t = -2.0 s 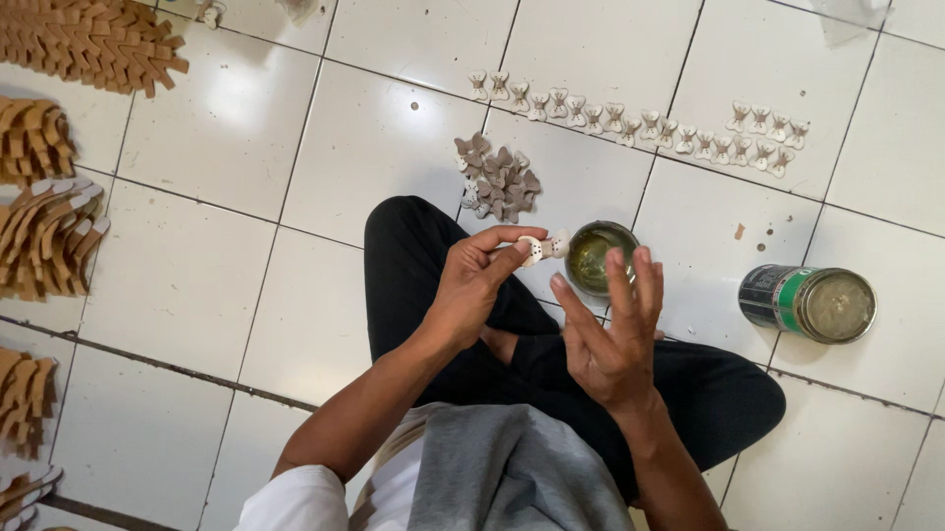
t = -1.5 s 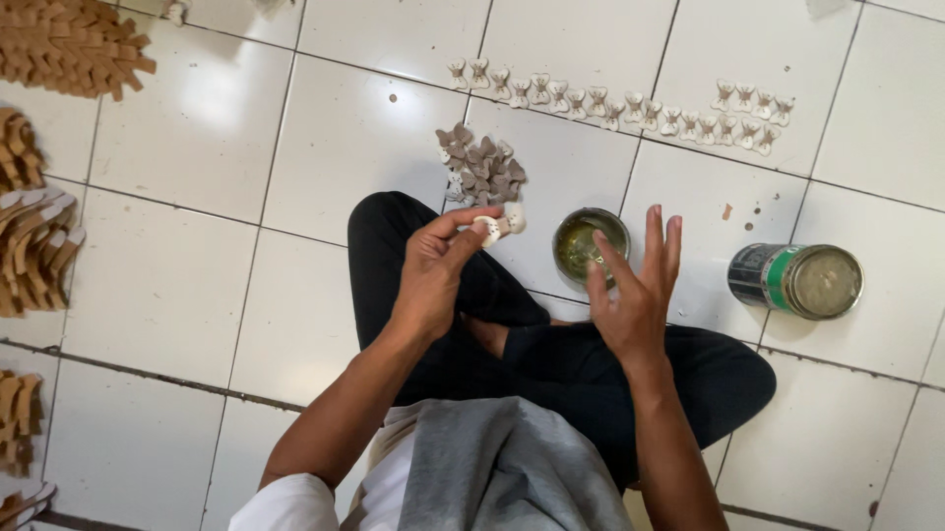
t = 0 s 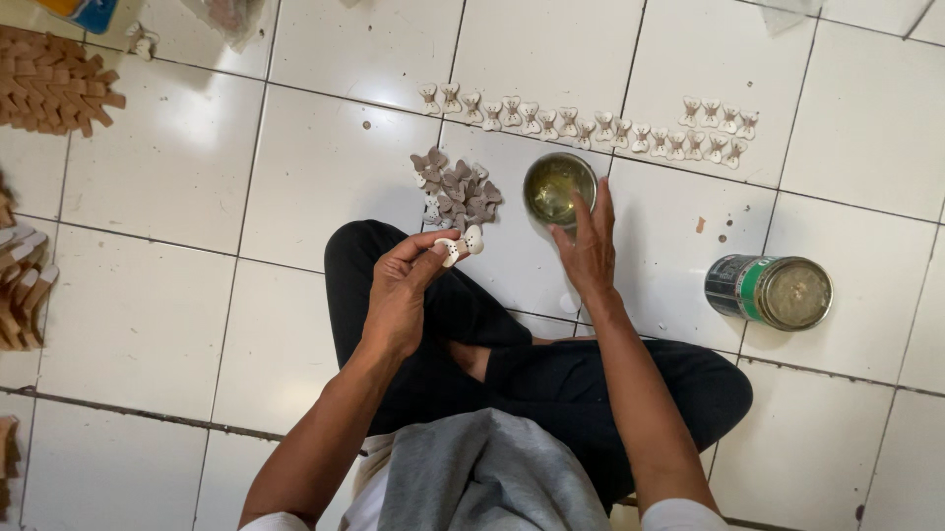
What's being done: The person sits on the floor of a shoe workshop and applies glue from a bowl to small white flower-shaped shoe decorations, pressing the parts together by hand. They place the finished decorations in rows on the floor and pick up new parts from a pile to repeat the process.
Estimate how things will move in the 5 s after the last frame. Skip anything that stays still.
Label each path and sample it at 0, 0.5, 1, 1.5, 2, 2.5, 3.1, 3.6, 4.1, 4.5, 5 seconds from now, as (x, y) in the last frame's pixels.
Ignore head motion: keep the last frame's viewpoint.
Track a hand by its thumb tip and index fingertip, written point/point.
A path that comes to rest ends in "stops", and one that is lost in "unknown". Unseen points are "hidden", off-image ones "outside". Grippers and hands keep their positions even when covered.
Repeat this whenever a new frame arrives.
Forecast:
small white bow-shaped decoration: (459, 246) (473, 244) (488, 262) (490, 259) (437, 244) (431, 234) (466, 253) (469, 262) (480, 249) (535, 213) (674, 107)
left hand: (443, 246)/(458, 236) (458, 245)/(473, 233) (475, 260)/(492, 248) (477, 255)/(494, 243) (422, 249)/(429, 242) (422, 242)/(430, 232) (456, 255)/(472, 246) (458, 264)/(475, 262) (458, 253)/(475, 248) (522, 204)/(525, 199) (673, 98)/(668, 100)
right hand: (546, 228)/(573, 184) (546, 259)/(551, 243) (535, 288)/(505, 271) (528, 296)/(503, 274) (539, 222)/(562, 193) (547, 236)/(562, 230) (501, 274)/(471, 253) (508, 283)/(482, 266) (545, 289)/(537, 261) (637, 252)/(649, 227) (629, 243)/(642, 223)

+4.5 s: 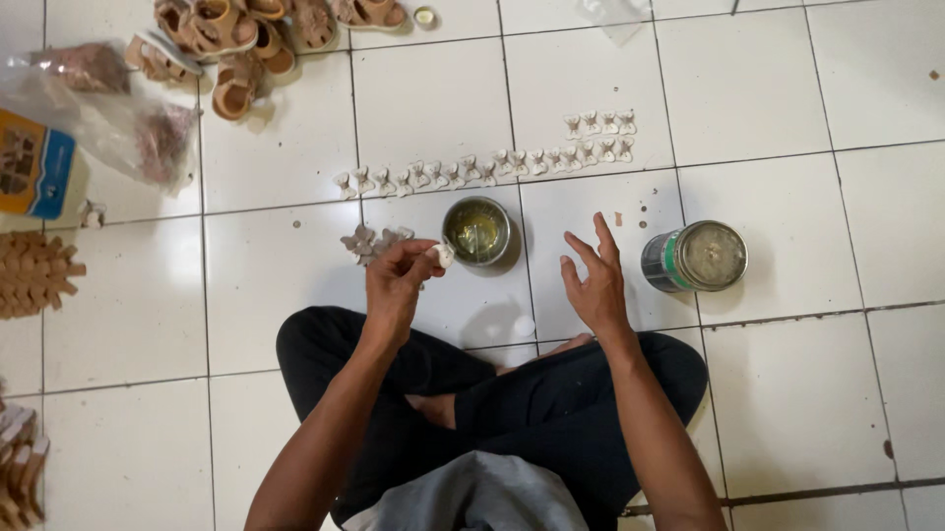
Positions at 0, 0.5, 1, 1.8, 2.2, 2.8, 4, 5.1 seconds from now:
small white bow-shaped decoration: (443, 255) (548, 129) (546, 125) (540, 134) (545, 132) (554, 129) stops
left hand: (434, 251)/(438, 246) (546, 123)/(545, 125) (536, 133)/(534, 138) (532, 145)/(518, 151) (533, 115)/(529, 120) (510, 119)/(507, 108) (364, 223)/(356, 220) (338, 303)/(343, 284)
right hand: (561, 260)/(562, 235) (557, 254)/(563, 233) (554, 258)/(560, 240) (557, 256)/(562, 240) (556, 256)/(561, 240) (558, 255)/(569, 232) (563, 259)/(572, 235) (379, 296)/(380, 253)

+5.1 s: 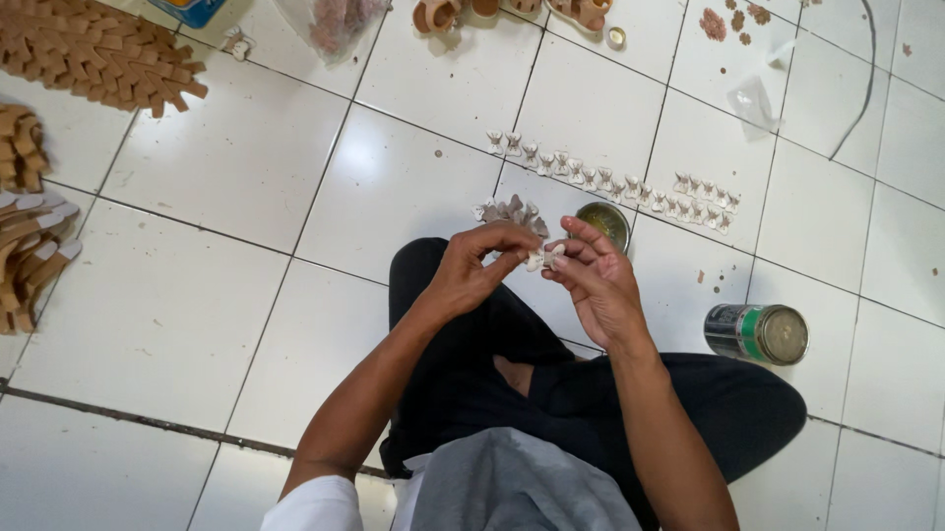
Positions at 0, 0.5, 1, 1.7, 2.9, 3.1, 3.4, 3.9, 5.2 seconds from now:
small white bow-shaped decoration: (543, 258) (578, 279) (558, 282) (532, 249) (596, 256) (596, 260) (565, 243) (524, 242) (573, 256)
left hand: (524, 247)/(534, 233) (575, 285)/(573, 279) (559, 282)/(558, 279) (525, 245)/(532, 245) (588, 253)/(599, 249) (586, 258)/(597, 255) (557, 240)/(569, 236) (517, 242)/(526, 237) (563, 253)/(575, 248)
right hand: (559, 258)/(565, 222) (588, 284)/(604, 250) (595, 278)/(604, 260) (574, 252)/(583, 243) (606, 298)/(596, 270) (612, 292)/(604, 263) (616, 292)/(620, 264) (561, 250)/(574, 230) (598, 300)/(592, 275)

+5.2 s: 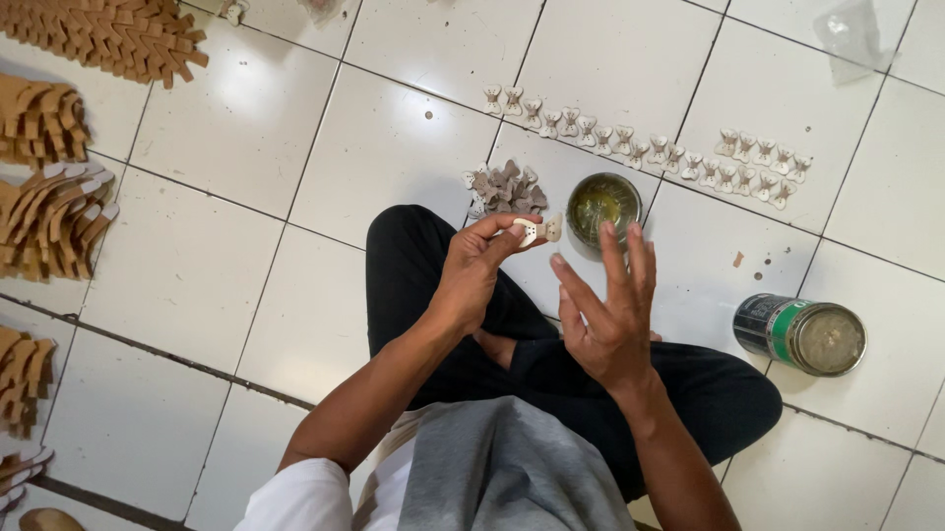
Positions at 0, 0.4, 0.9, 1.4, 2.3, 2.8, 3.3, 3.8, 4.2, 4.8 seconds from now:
small white bow-shaped decoration: (537, 232) (535, 226) (491, 217) (511, 213) (542, 232) (547, 231) (548, 231) (615, 176) (724, 134) (705, 139)
left hand: (524, 228)/(542, 223) (520, 224)/(537, 218) (475, 218)/(486, 212) (497, 217)/(504, 217) (529, 234)/(542, 236) (534, 233)/(546, 238) (531, 234)/(544, 237) (604, 169)/(604, 166) (727, 122)/(722, 123) (705, 127)/(706, 126)
right hand: (567, 282)/(552, 254) (562, 282)/(548, 255) (580, 234)/(604, 206) (589, 258)/(603, 262) (557, 270)/(542, 243) (557, 267)/(545, 237) (563, 273)/(547, 244) (708, 256)/(722, 237) (703, 255)/(719, 238) (694, 260)/(708, 244)

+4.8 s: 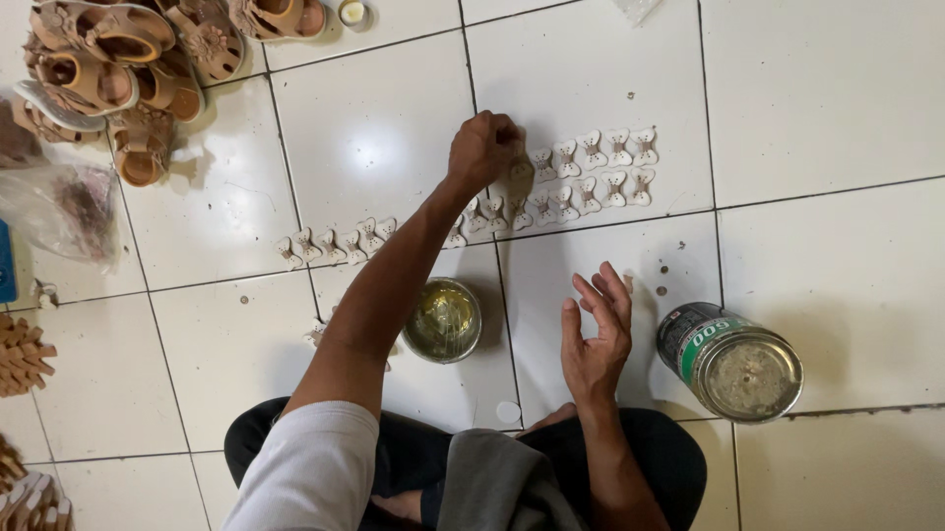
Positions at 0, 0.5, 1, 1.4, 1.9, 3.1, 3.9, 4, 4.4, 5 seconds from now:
small white bow-shaped decoration: hidden hidden hidden hidden (340, 378) (307, 397) (327, 398) (330, 406) (339, 428) (335, 433)
left hand: (520, 135)/(522, 132) (464, 135)/(474, 124) (371, 300)/(365, 281) (370, 304)/(365, 293) (322, 380)/(333, 366) (297, 403)/(309, 389) (312, 408)/(332, 385) (315, 417)/(335, 391) (328, 444)/(348, 414) (320, 447)/(343, 423)
right hand: (569, 303)/(574, 279) (572, 299)/(593, 270) (562, 292)/(581, 264) (550, 327)/(557, 296) (401, 361)/(394, 331) (427, 333)/(447, 282) (422, 422)/(403, 407) (397, 444)/(363, 435) (375, 439)/(327, 439) (389, 439)/(341, 431)

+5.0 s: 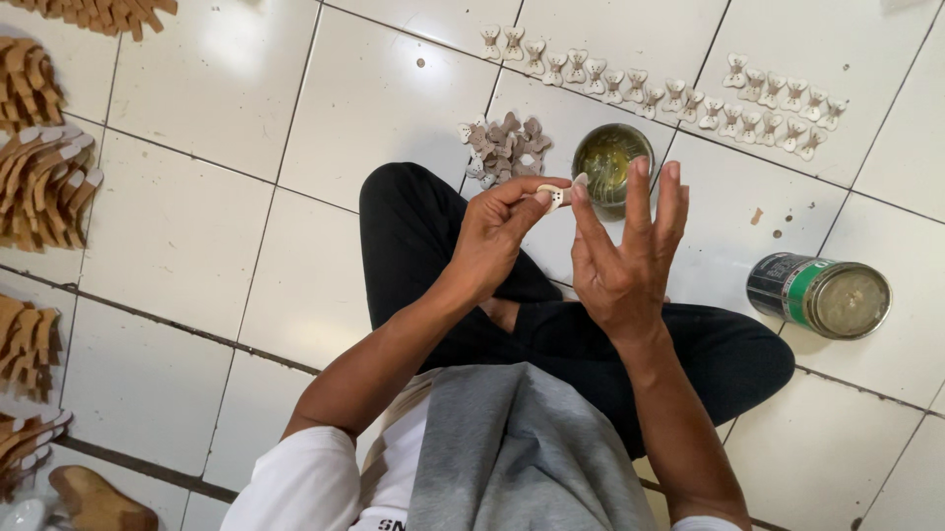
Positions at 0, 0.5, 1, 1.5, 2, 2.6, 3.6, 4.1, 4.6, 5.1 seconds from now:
small white bow-shaped decoration: (563, 192) (556, 194) (515, 169) (496, 171) (540, 180) (549, 188) (580, 130) (683, 71) (706, 58) (705, 57)
left hand: (547, 196)/(569, 189) (545, 195)/(564, 188) (502, 172)/(513, 167) (485, 176)/(496, 172) (522, 182)/(539, 179) (526, 189)/(544, 181) (562, 129)/(572, 127) (686, 47)/(689, 46) (717, 51)/(718, 53) (715, 38)/(717, 36)
right hand: (589, 225)/(572, 191) (585, 222)/(572, 190) (609, 204)/(627, 171) (595, 194)/(614, 190) (575, 231)/(558, 204) (567, 224)/(544, 189) (759, 221)/(807, 189) (771, 193)/(823, 170) (740, 201)/(783, 187) (730, 201)/(767, 186)

